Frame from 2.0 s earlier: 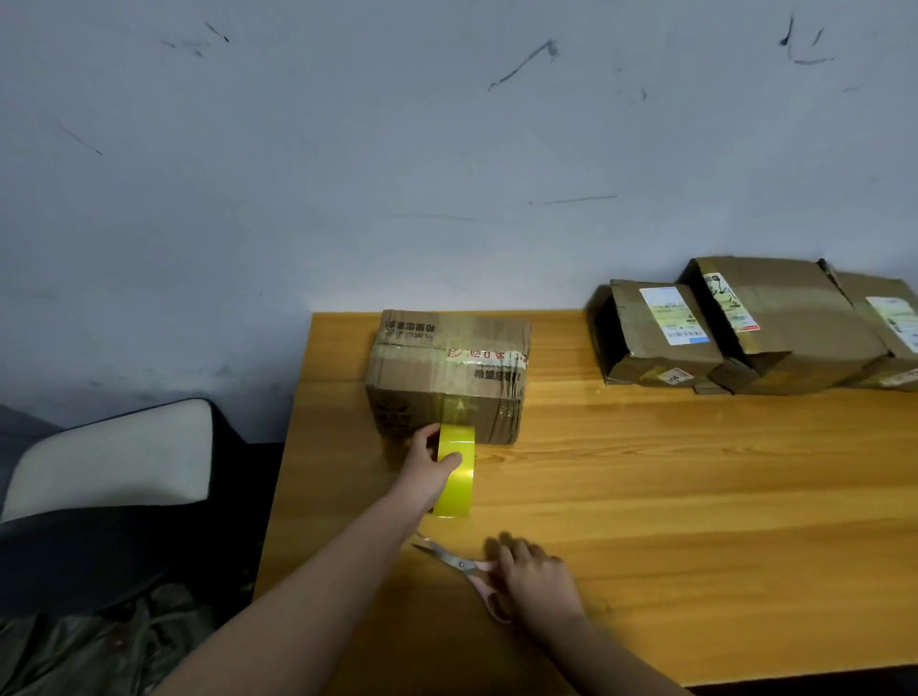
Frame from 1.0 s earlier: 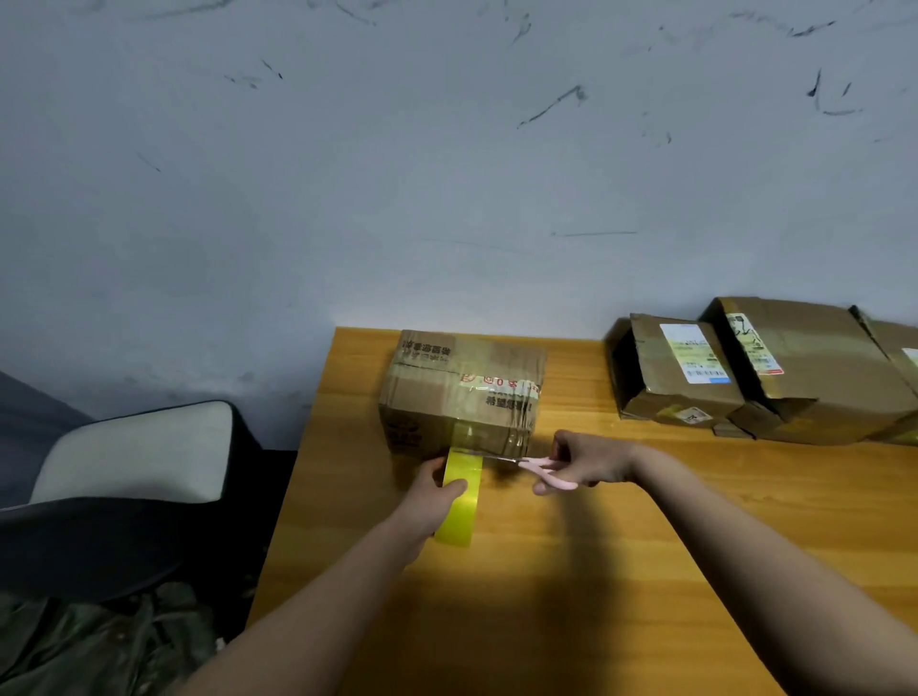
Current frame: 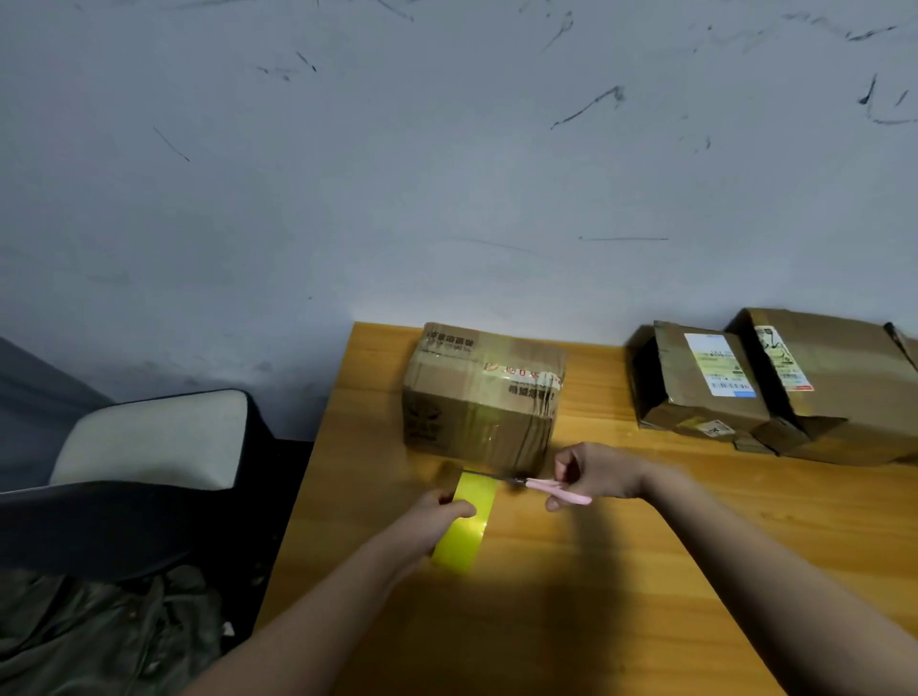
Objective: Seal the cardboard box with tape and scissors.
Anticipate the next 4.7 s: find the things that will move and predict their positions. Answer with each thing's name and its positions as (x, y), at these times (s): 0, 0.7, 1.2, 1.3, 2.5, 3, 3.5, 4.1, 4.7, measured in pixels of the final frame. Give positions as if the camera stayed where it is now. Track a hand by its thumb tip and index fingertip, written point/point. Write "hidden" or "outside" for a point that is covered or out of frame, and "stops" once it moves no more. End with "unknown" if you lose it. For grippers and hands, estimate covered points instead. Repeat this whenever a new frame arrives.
taped cardboard box with printed text: (483, 396) (483, 396) (483, 396) (483, 396) (483, 403) (483, 408) (484, 409) (484, 413) (479, 421)
yellow tape roll: (465, 522) (388, 572) (390, 587) (395, 570) stops
pink-handled scissors: (526, 484) (476, 580) (454, 581) stops
left hand: (473, 507)/(466, 502) (414, 607)/(411, 560) (433, 624)/(419, 581) (443, 552)/(430, 525) (462, 405)/(469, 388) (472, 397)/(460, 363) (489, 443)/(464, 366) (488, 452)/(471, 353) (443, 376)/(435, 392)
right hand: (546, 509)/(563, 490) (486, 598)/(509, 574) (471, 591)/(486, 592) (488, 503)/(495, 498) (470, 441)/(485, 391) (473, 346)/(482, 351) (473, 340)/(479, 355) (548, 348)/(556, 360) (532, 383)/(533, 404)

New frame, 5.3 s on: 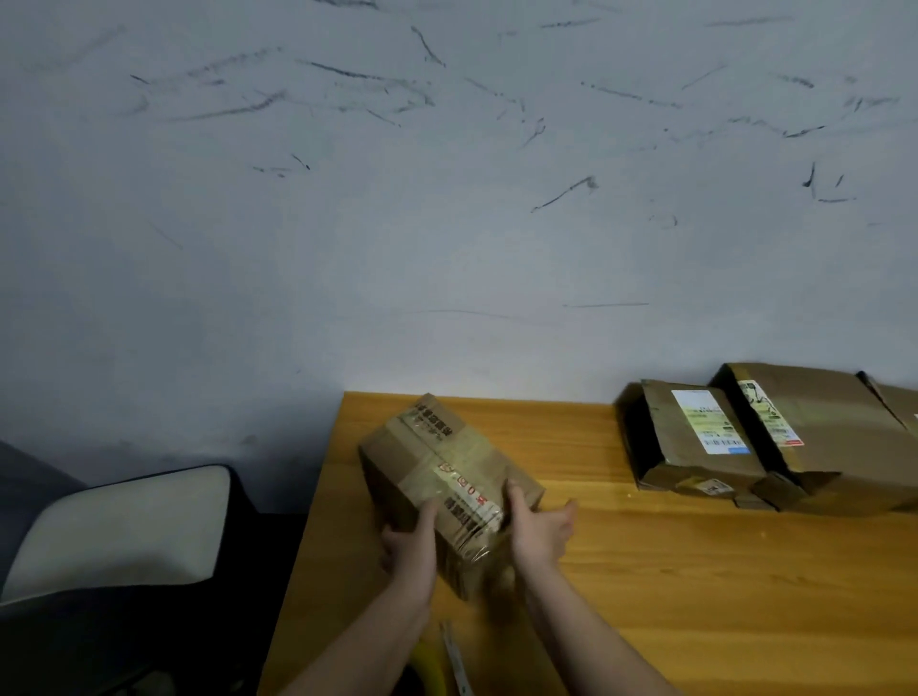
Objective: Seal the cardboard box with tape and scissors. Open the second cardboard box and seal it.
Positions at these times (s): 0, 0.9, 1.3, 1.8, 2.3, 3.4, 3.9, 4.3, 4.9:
taped cardboard box with printed text: (449, 488) (367, 428) (369, 414) (369, 408) (354, 410) stops
small open cardboard box with white label: (688, 439) (688, 439) (688, 439) (688, 439) (688, 439) (692, 435) (695, 436) (683, 473) (583, 532)
left hand: (436, 500)/(395, 523) (330, 427)/(340, 441) (334, 416)/(321, 421) (352, 387)/(350, 372) (545, 475)/(527, 482) (715, 448)/(667, 458) (699, 456)/(660, 456) (688, 494)/(657, 489) (574, 565)/(544, 559)
right hand: (503, 481)/(561, 498) (368, 431)/(383, 437) (365, 428)/(391, 418) (422, 421)/(437, 421) (651, 481)/(643, 485) (735, 494)/(744, 456) (751, 495)/(760, 458) (743, 482)/(748, 492) (629, 527)/(619, 548)

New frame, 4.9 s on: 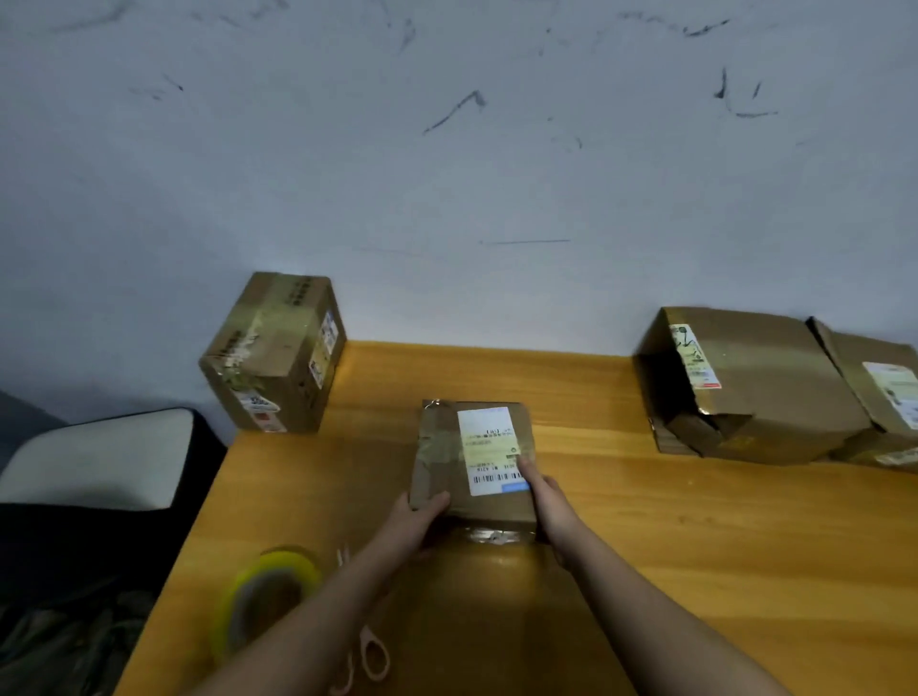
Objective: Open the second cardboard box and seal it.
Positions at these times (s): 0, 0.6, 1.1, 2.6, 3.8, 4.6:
small open cardboard box with white label: (476, 466) (359, 494) (373, 526) (373, 503) (327, 521) (327, 521)
left hand: (448, 493)/(432, 489) (372, 512)/(371, 487) (433, 584)/(416, 568) (376, 511)/(383, 496) (305, 655)/(290, 593) (243, 624)/(265, 577)
right hand: (515, 461)/(510, 483) (427, 488)/(424, 504) (434, 483)/(404, 506) (405, 520)/(403, 506) (310, 574)/(315, 571) (240, 586)/(258, 546)

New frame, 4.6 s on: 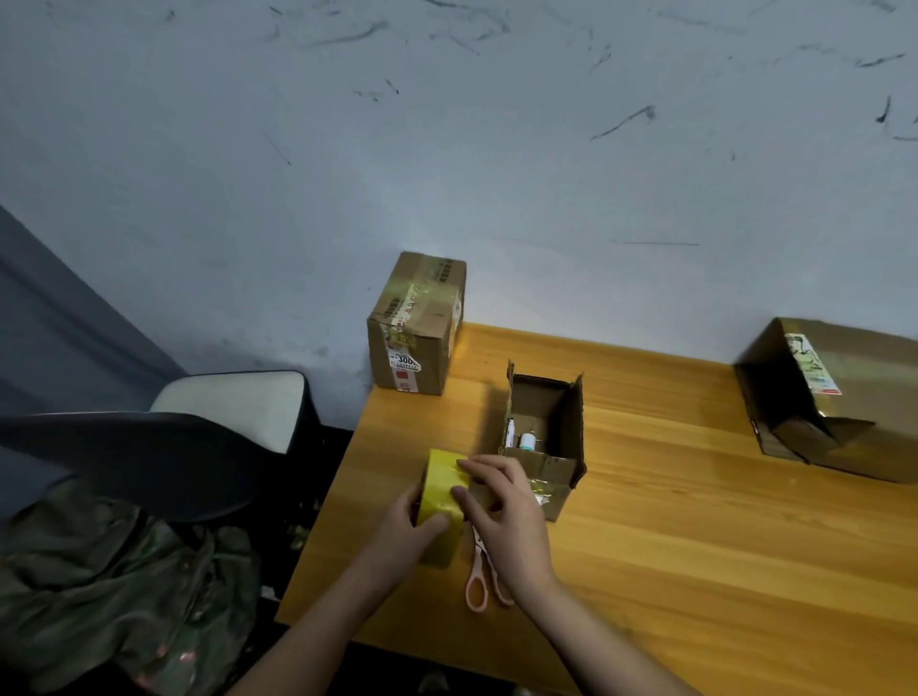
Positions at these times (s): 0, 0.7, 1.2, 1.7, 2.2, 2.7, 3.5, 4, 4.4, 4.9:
yellow tape roll: (442, 502) (455, 475) (453, 478) (458, 458) (445, 475) (439, 529) (445, 534) (444, 534) (442, 542) (424, 551)
pink-handled scissors: (480, 555) (480, 555) (480, 555) (480, 555) (480, 555) (480, 555) (480, 555) (480, 550) (504, 557) (520, 542)
left hand: (461, 513)/(453, 489) (479, 467)/(456, 445) (468, 436)/(472, 460) (473, 433)/(468, 444) (459, 440)/(454, 460) (452, 490)/(438, 509) (447, 466)/(448, 467) (440, 460)/(449, 477) (442, 469)/(451, 485) (428, 469)/(438, 491)
right hand: (453, 485)/(458, 460) (471, 415)/(479, 420) (469, 389)/(485, 392) (483, 380)/(496, 388) (482, 367)/(494, 377) (451, 438)/(464, 438) (449, 434)/(455, 437) (488, 541)/(501, 548) (526, 572)/(523, 571) (521, 591)/(551, 572)

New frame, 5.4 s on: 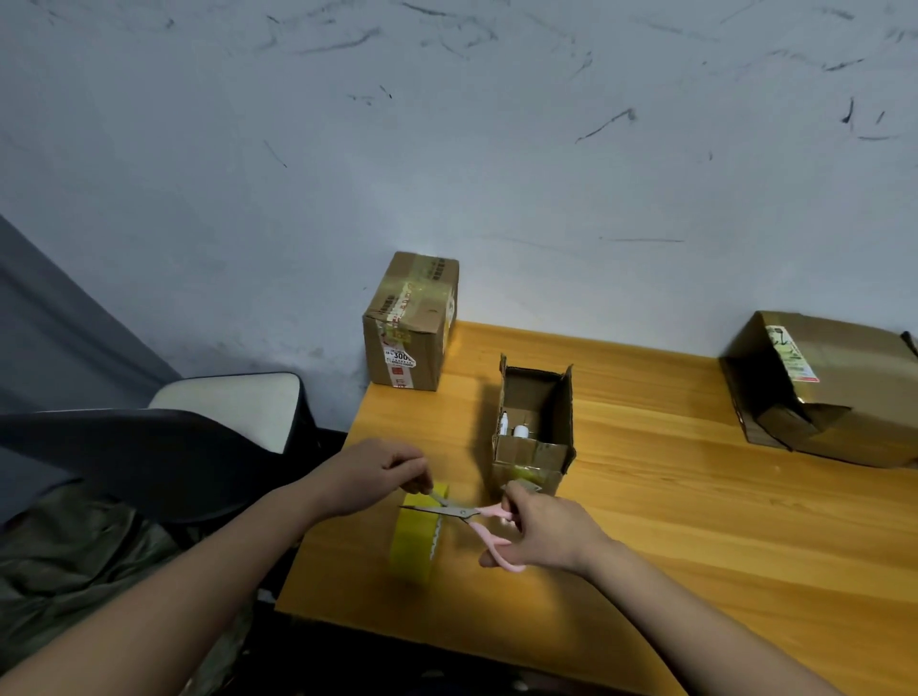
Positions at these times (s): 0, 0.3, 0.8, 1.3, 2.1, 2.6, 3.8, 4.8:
yellow tape roll: (419, 532) (418, 530) (418, 523) (417, 519) (416, 521) (417, 518) (388, 518) (398, 527)
pink-handled scissors: (468, 515) (469, 512) (470, 505) (470, 501) (500, 534) (505, 552) stops
piece of clear tape: hidden hidden (383, 442) (395, 439) (392, 450) (397, 448) (381, 392) (513, 416)
left hand: (427, 459)/(433, 482) (427, 454)/(433, 478) (395, 461)/(404, 426) (422, 528)/(404, 429) (420, 537)/(404, 443) (424, 531)/(407, 441) (399, 422)/(398, 410) (499, 396)/(526, 441)
right hand: (477, 560)/(512, 516) (480, 543)/(510, 508) (488, 524)/(516, 502) (492, 513)/(511, 498) (515, 554)/(533, 534) (528, 561)/(535, 529) (425, 543)/(415, 546) (523, 411)/(526, 421)

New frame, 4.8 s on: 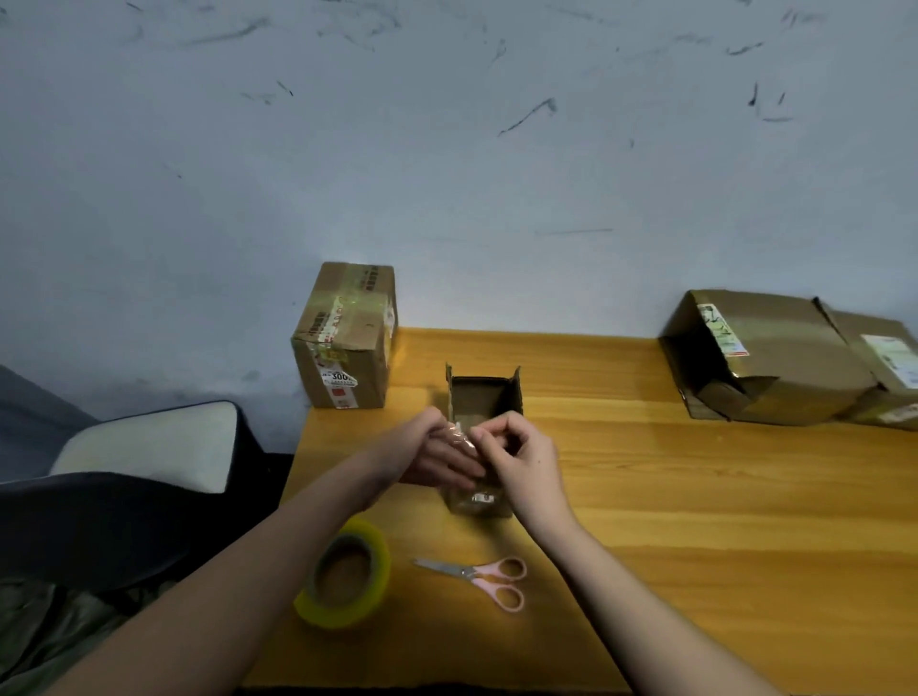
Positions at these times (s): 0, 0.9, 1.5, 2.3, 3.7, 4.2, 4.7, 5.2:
piece of clear tape: (460, 438) (494, 447) (487, 436) (509, 435) (508, 435) (505, 441) (516, 436) (527, 437)
left hand: (444, 418)/(477, 463) (488, 456)/(483, 384) (484, 435)/(452, 368) (487, 447)/(500, 424) (492, 447)/(500, 443) (492, 454)/(486, 462) (497, 451)/(494, 460) (503, 421)/(512, 454)
right hand: (471, 431)/(476, 441) (499, 415)/(495, 414) (496, 431)/(490, 400) (523, 447)/(531, 409) (521, 467)/(514, 432) (521, 463)/(519, 428) (530, 445)/(531, 424) (536, 418)/(545, 406)

